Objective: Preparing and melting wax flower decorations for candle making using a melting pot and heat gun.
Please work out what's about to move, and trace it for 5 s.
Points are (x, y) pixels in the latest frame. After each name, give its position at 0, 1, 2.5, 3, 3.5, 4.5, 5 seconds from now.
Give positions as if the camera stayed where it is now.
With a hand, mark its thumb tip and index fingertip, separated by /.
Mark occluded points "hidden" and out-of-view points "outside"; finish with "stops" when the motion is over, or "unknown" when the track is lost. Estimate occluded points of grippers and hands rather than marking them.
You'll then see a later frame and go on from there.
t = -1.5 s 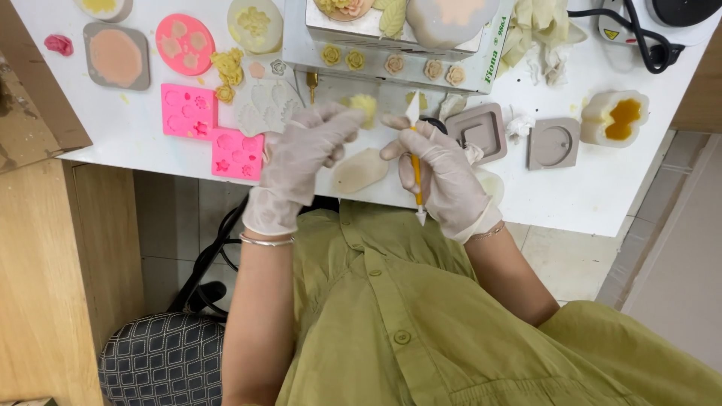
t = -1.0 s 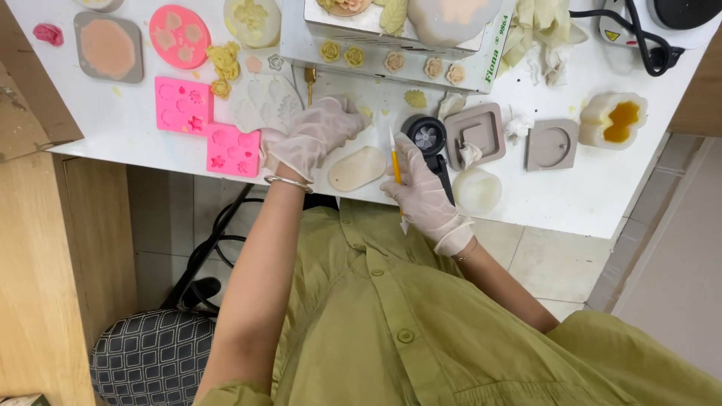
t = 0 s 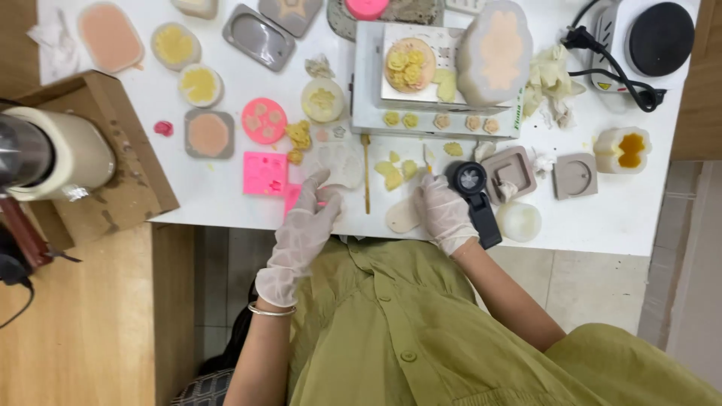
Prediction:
serrated yellow wax leaf: (410, 169) (410, 169) (410, 169) (425, 174) (420, 190) (407, 200) (406, 199)
cream oval wax tablet: (405, 215) (405, 215) (425, 218) (421, 210) stops
left hand: (338, 196)/(329, 178) (332, 219)/(329, 171) (403, 228)/(417, 198) (402, 226)/(400, 202) (383, 222)/(380, 208) (400, 218)/(396, 190) (406, 217)/(395, 193)
right hand: (417, 191)/(424, 179) (436, 236)/(450, 230) (440, 194)/(450, 182) (413, 186)/(430, 173) (408, 204)/(426, 190) (409, 219)/(416, 196) (409, 216)/(413, 196)

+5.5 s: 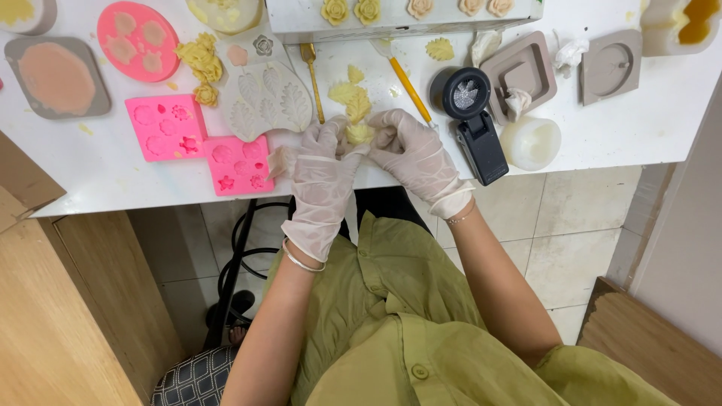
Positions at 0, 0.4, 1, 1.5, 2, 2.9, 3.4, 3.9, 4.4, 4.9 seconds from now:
medium yellow wax leaf: (342, 92) (342, 92) (342, 96) (384, 133) (380, 119) (385, 108) stops
small yellow wax leaf: (355, 74) (355, 74) (355, 74) (355, 74) (355, 74) (388, 131) (381, 134) stops
left hand: (366, 152)/(345, 121) (364, 150)/(343, 122) (363, 152)/(344, 124) (365, 147)/(343, 123) (367, 145)/(343, 125) (366, 145)/(345, 123) (363, 145)/(345, 123) (363, 144)/(345, 121) (360, 139)/(345, 122) (354, 132)/(341, 122)
right hand: (371, 155)/(373, 126) (358, 106)/(374, 100) (339, 109)/(342, 76) (398, 136)/(391, 129) (389, 119)/(387, 106) (398, 129)/(393, 134) (392, 128)/(392, 134) (391, 125)/(390, 131) (390, 125)/(387, 132) (398, 124)/(394, 133)

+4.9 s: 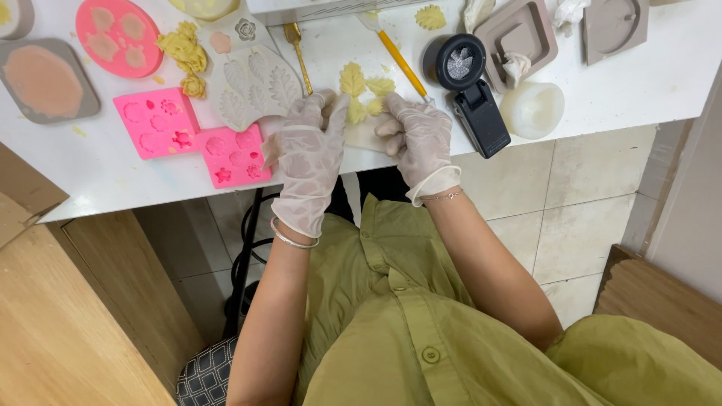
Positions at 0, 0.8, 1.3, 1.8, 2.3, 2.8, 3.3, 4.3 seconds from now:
small yellow wax leaf: (375, 107) (378, 92) stops
cream oval wax tablet: (363, 133) (363, 133) (363, 133) (377, 119) (366, 110) stops
left hand: (345, 108)/(331, 98) (291, 132)/(227, 84) (354, 124)/(328, 81) (356, 115)/(330, 72) (90, 294)/(27, 288) outside outside outside
right hand: (391, 96)/(388, 106) (312, 260)/(315, 230) (403, 143)/(409, 129) (365, 143)/(393, 93) (372, 153)/(390, 98) (186, 169)/(190, 144) (121, 150)/(116, 122) outside

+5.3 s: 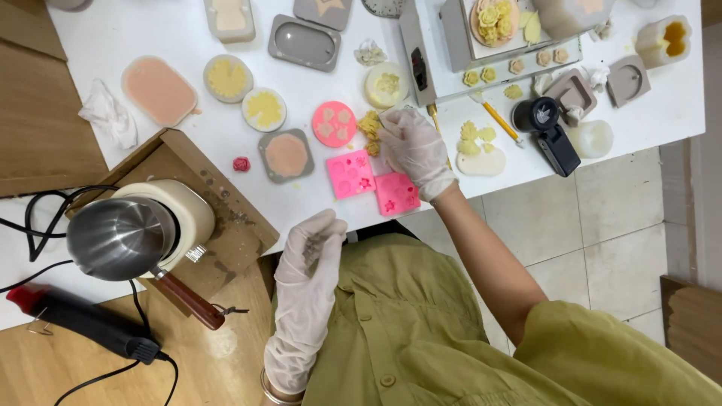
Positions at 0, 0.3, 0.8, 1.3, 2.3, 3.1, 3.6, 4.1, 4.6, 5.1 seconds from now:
clump of yellow wax flowers: (371, 125) (364, 122) (363, 135) (388, 180) (372, 160) (218, 317) (139, 381) (93, 337) outside (9, 334)
small yellow wax flower fragment: hidden hidden hidden hidden hidden (126, 296) outside stops
left hand: (332, 239)/(326, 215) (341, 248)/(337, 227) (354, 248)/(350, 228) (357, 237)/(353, 221) (383, 181)/(358, 133) (242, 325)/(210, 294) (159, 386)/(127, 365) (103, 343)/(98, 323) outside (25, 333)/(7, 314)
right hand: (381, 129)/(390, 117) (361, 133)/(367, 119) (359, 146)/(363, 127) (392, 176)/(396, 172) (395, 168)/(383, 142) (203, 233)/(181, 217) (162, 364)/(130, 350) (114, 314)/(103, 311) (86, 280)/(56, 263) (55, 320)/(15, 308)

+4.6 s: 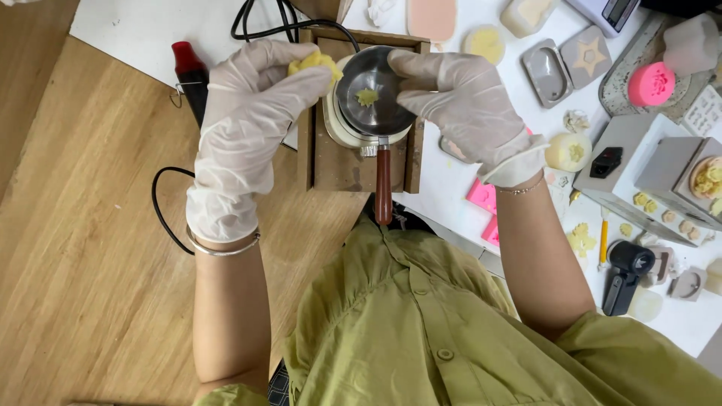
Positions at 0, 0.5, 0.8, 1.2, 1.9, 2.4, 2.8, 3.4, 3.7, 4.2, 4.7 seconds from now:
clump of yellow wax flowers: (315, 67) (382, 79) (393, 85) (396, 80) (359, 80) (385, 93) (397, 105) (357, 71) (345, 80) (380, 107) (392, 105)
left hand: (327, 73)/(318, 49) (391, 89)/(384, 65) (395, 93)/(393, 74) (395, 82)/(394, 69) (369, 81)/(366, 68) (385, 98)/(385, 82) (386, 98)/(393, 84) (374, 76)/(365, 43) (365, 90)/(353, 59) (377, 116)/(375, 89) (407, 114)/(395, 84)
right hand: (406, 93)/(400, 63) (405, 100)/(404, 67) (406, 99)/(407, 72) (405, 89)/(412, 74) (402, 81)/(399, 65) (400, 100)/(396, 86) (411, 91)/(407, 85) (415, 68)/(417, 59) (435, 85)/(434, 67) (415, 117)/(412, 88) (404, 97)/(403, 94)

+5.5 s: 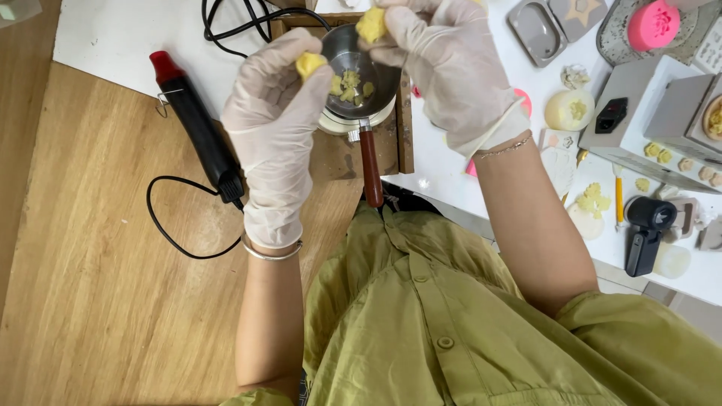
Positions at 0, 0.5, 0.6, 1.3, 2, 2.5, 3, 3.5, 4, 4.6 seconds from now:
steel melting pot with wooden handle: (355, 71) (355, 71) (355, 71) (355, 71) (355, 71) (355, 71) (355, 71) (355, 71) (352, 69) (378, 70)
clump of yellow wax flowers: (310, 64) (261, 107) (265, 109) (332, 70) (328, 70) (518, 96) (531, 130) (531, 130) (531, 130) hidden
left hand: (326, 75)/(305, 52) (274, 115)/(250, 92) (277, 116)/(254, 92) (359, 76)/(353, 44) (357, 68)/(350, 46) (549, 110)/(546, 86) (599, 126)/(574, 88) (563, 191)/(514, 115) (375, 137)/(385, 148) (373, 147)/(378, 156)
right hand: (395, 16)/(385, 14) (378, 49)/(385, 41) (377, 53)/(386, 46) (373, 51)/(377, 47) (371, 105)/(383, 96) (551, 178)/(559, 164) (679, 171)/(635, 152) (600, 135)/(565, 118) (448, 102)/(445, 105) (466, 99)/(463, 104)

